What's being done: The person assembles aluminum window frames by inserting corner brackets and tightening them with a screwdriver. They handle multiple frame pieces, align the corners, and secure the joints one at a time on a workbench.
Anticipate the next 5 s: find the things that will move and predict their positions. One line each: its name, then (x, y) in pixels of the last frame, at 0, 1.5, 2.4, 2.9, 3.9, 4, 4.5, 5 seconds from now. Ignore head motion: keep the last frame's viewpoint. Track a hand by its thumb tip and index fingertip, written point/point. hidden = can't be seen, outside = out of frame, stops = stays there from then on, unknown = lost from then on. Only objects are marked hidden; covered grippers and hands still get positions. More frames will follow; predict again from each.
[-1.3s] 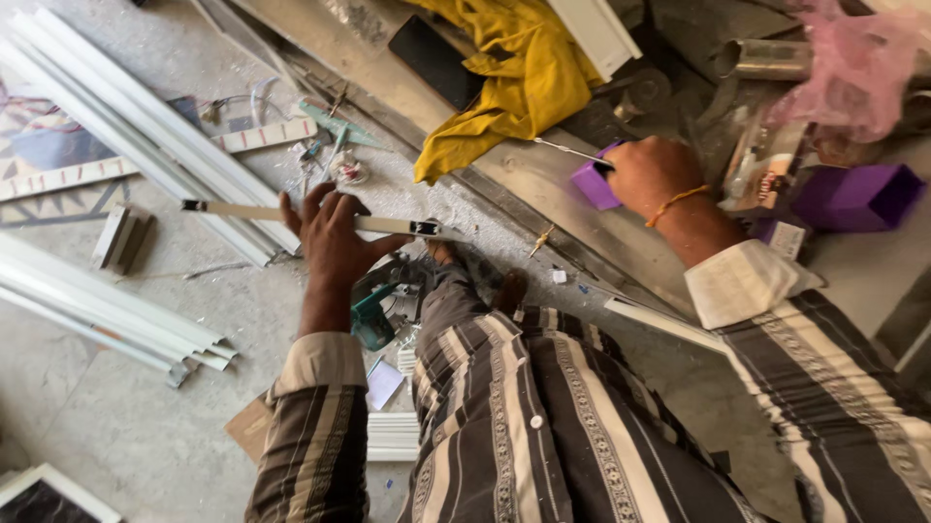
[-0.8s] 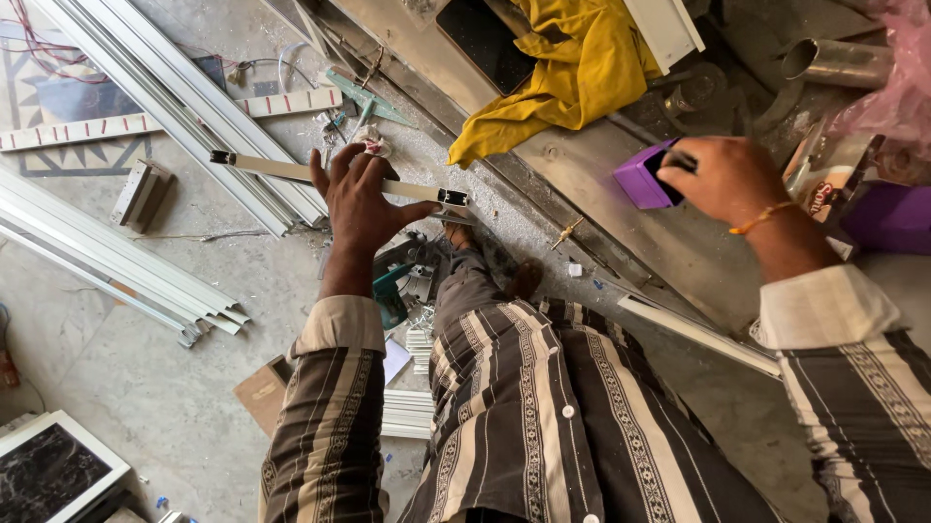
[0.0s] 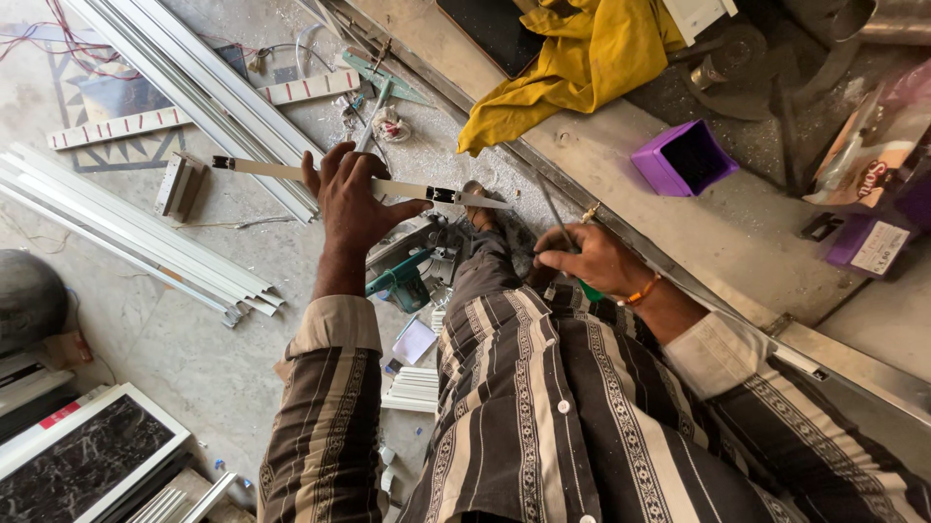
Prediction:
green-handled screwdriver: (569, 240) (537, 180) (514, 175) (506, 169) (548, 228) (508, 219) (431, 211) (430, 211)
cream aluminum window frame: (337, 179) (325, 166) (340, 165) (343, 161) (324, 173) (310, 173) (276, 176) (266, 176)
left hand: (428, 207)/(381, 175) (429, 198)/(374, 164) (447, 203)/(390, 163) (452, 198)/(392, 160) (442, 203)/(393, 179) (422, 193)/(373, 170) (393, 191)/(356, 180) (390, 185)/(351, 183)
right hand: (543, 259)/(538, 253) (504, 201)/(498, 198) (484, 205)/(481, 195) (486, 190)/(490, 194) (572, 250)/(574, 234) (530, 233)/(532, 218) (460, 226)/(448, 200) (462, 229)/(450, 205)

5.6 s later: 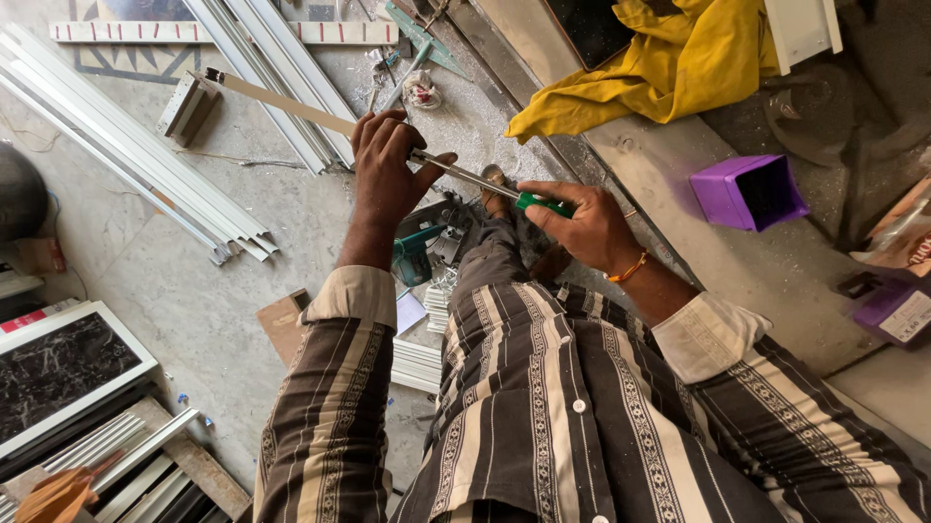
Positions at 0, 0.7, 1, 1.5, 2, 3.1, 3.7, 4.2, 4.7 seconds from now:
green-handled screwdriver: (502, 189) (495, 179) (488, 178) (475, 182) (480, 186) (463, 192) (449, 209) (441, 211) (456, 205)
cream aluminum window frame: (332, 121) (327, 114) (318, 111) (295, 113) (301, 112) (284, 121) (254, 130) (248, 138) (260, 125)
left hand: (455, 157)/(417, 149) (454, 150)/(414, 141) (447, 166)/(406, 124) (417, 173)/(370, 144) (417, 163)/(378, 141) (408, 166)/(368, 147) (386, 180)/(345, 158) (383, 186)/(339, 161) (394, 176)/(353, 154)
right hand: (530, 212)/(522, 189) (528, 201)/(514, 181) (525, 200)/(508, 179) (508, 200)/(502, 194) (507, 208)/(523, 191) (493, 212)/(506, 187) (484, 208)/(484, 220) (483, 237)/(491, 211) (493, 222)/(490, 192)

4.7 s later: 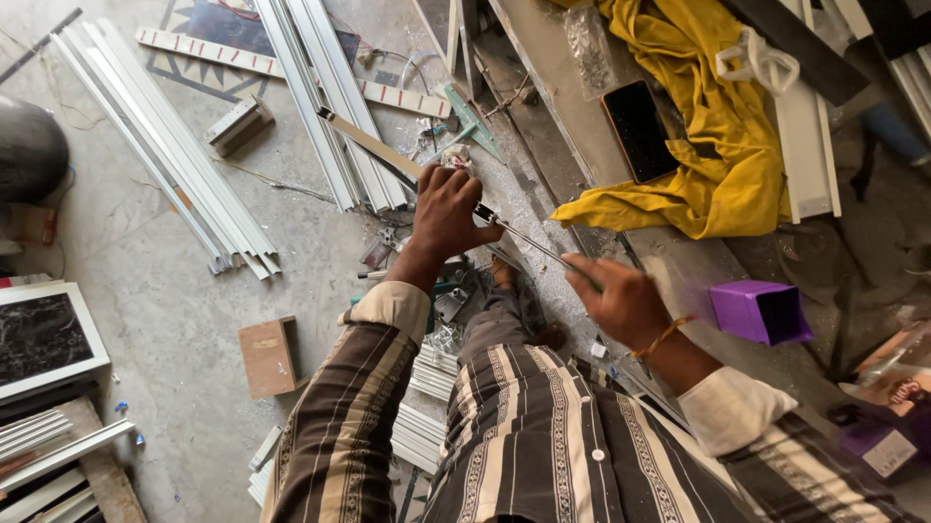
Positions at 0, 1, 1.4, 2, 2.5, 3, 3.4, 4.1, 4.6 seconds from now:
green-handled screwdriver: (553, 257) (562, 261) (558, 261) (551, 256) (557, 264) (764, 194) (804, 157) stops
cream aluminum window frame: (407, 166) (416, 169) (414, 170) (412, 167) (415, 167) (437, 170) (467, 190) (628, 356) outside
left hand: (494, 226)/(471, 202) (500, 225)/(480, 202) (501, 233)/(481, 206) (501, 232)/(479, 204) (505, 230)/(483, 204) (490, 217)/(500, 193) (454, 186)/(466, 176) (654, 429)/(665, 416) outside
right hand: (572, 276)/(571, 254) (576, 275)/(576, 260) (577, 277)/(574, 261) (570, 285)/(569, 262) (576, 279)/(562, 268) (773, 232)/(784, 204) (758, 206)/(765, 182) (649, 456)/(666, 441) outside

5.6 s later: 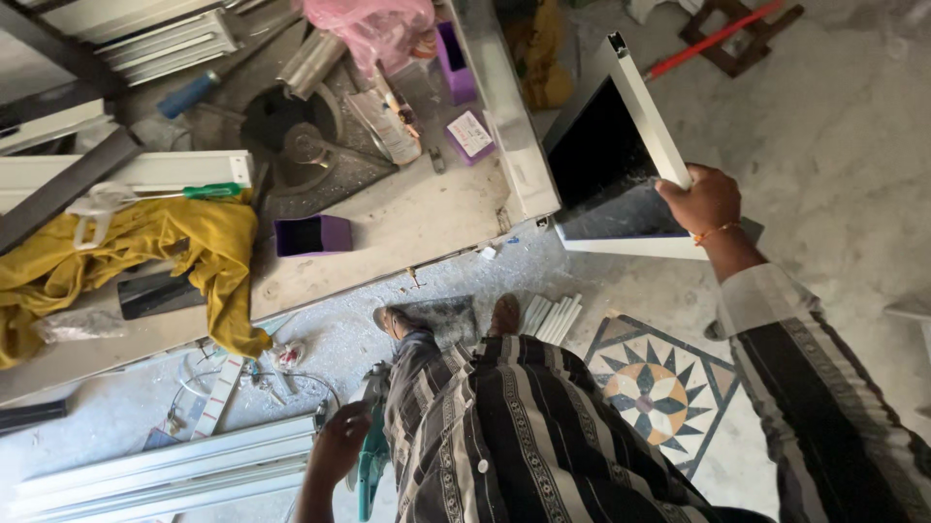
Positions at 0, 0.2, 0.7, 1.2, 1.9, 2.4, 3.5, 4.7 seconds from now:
cream aluminum window frame: (618, 163) (596, 139) (567, 133) (535, 238) stops
cream aluminum window frame: (85, 372) (85, 372) (85, 372) (85, 372) (85, 372) (12, 343) (20, 434) (192, 484)
left hand: (369, 418)/(365, 403) (362, 444)/(358, 431) (374, 454)/(374, 447) (380, 460)/(381, 455) (57, 456)/(73, 452) outside outside outside
right hand: (659, 182)/(673, 172) (626, 161)/(637, 154) (567, 157)/(566, 155) (597, 209)/(588, 188) (348, 319)/(357, 314) (244, 352)/(255, 344) (226, 364)/(237, 353) (339, 387)/(336, 383)

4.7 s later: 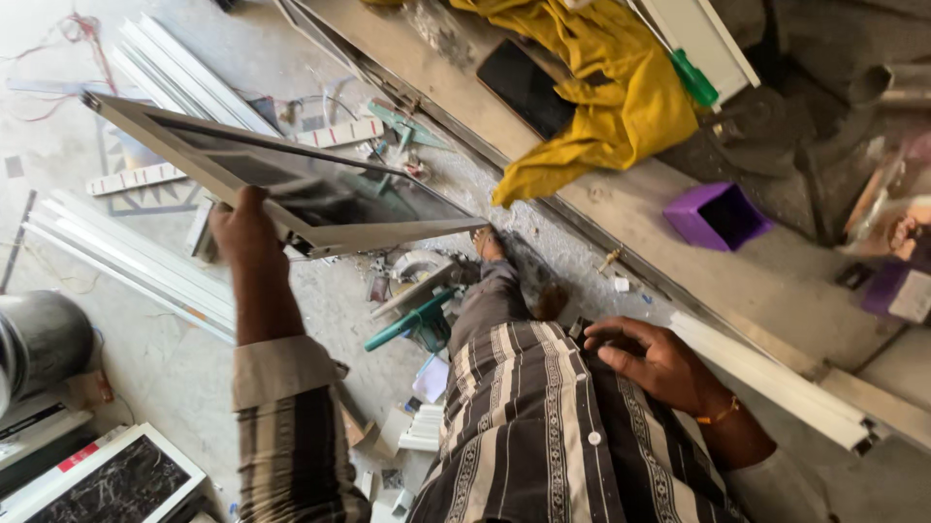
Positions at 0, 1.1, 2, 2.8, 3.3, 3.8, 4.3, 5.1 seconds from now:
cream aluminum window frame: (284, 182) (364, 228) (370, 228) (369, 228) (386, 220) (378, 222) stops
long dark screw: hidden hidden hidden (749, 193) (549, 280) (507, 276) (500, 274) hidden
left hand: (258, 192)/(254, 185) (366, 220)/(358, 223) (388, 217)/(342, 208) (423, 213)/(428, 222) (450, 218)/(446, 226) (441, 218)/(443, 231) stops
right hand: (602, 356)/(588, 339) (735, 225)/(744, 214) (704, 214)/(706, 205) (778, 205)/(783, 201) (568, 293)/(564, 280) (526, 292)/(523, 282) (517, 290)/(515, 280) (496, 278)/(494, 267)

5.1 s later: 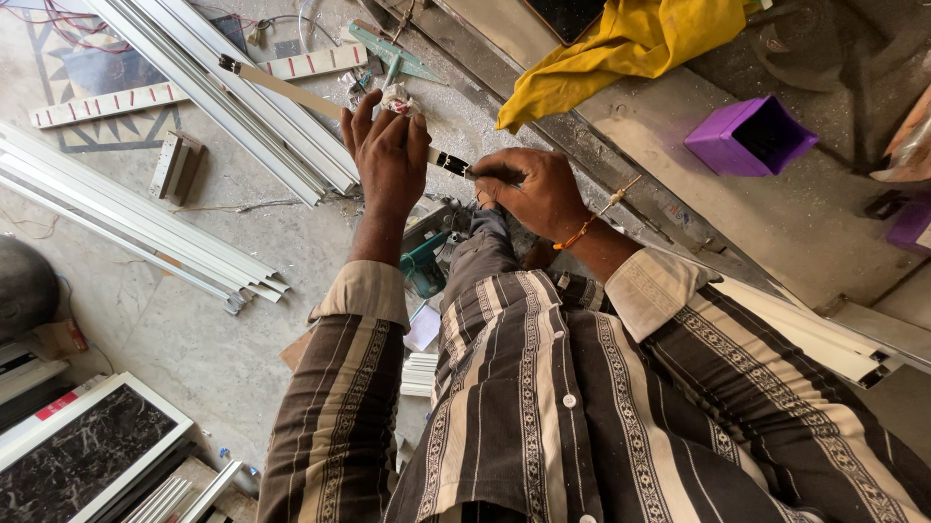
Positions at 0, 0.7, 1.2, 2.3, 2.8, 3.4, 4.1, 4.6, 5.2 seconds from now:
green-handled screwdriver: outside outside outside outside outside (548, 206) (535, 183) (524, 179) (519, 179)
cream aluminum window frame: (343, 115) (366, 125) (358, 128) (346, 124) (343, 112) (347, 115) (339, 99) (339, 96) (327, 87)
left hand: (417, 117)/(420, 139) (415, 122)/(409, 139) (383, 130)/(306, 99) (379, 127)/(311, 105) (391, 118)/(314, 95) (426, 117)/(342, 98) (432, 116)/(343, 88) (434, 118)/(356, 99) (433, 98)/(349, 80)
right hand: (477, 183)/(476, 171) (518, 237)/(524, 223) (789, 267)/(792, 260) (765, 5)/outside outside (578, 234)/(569, 205) (561, 209)/(553, 180) (560, 188)/(555, 183) (557, 182)/(552, 189)

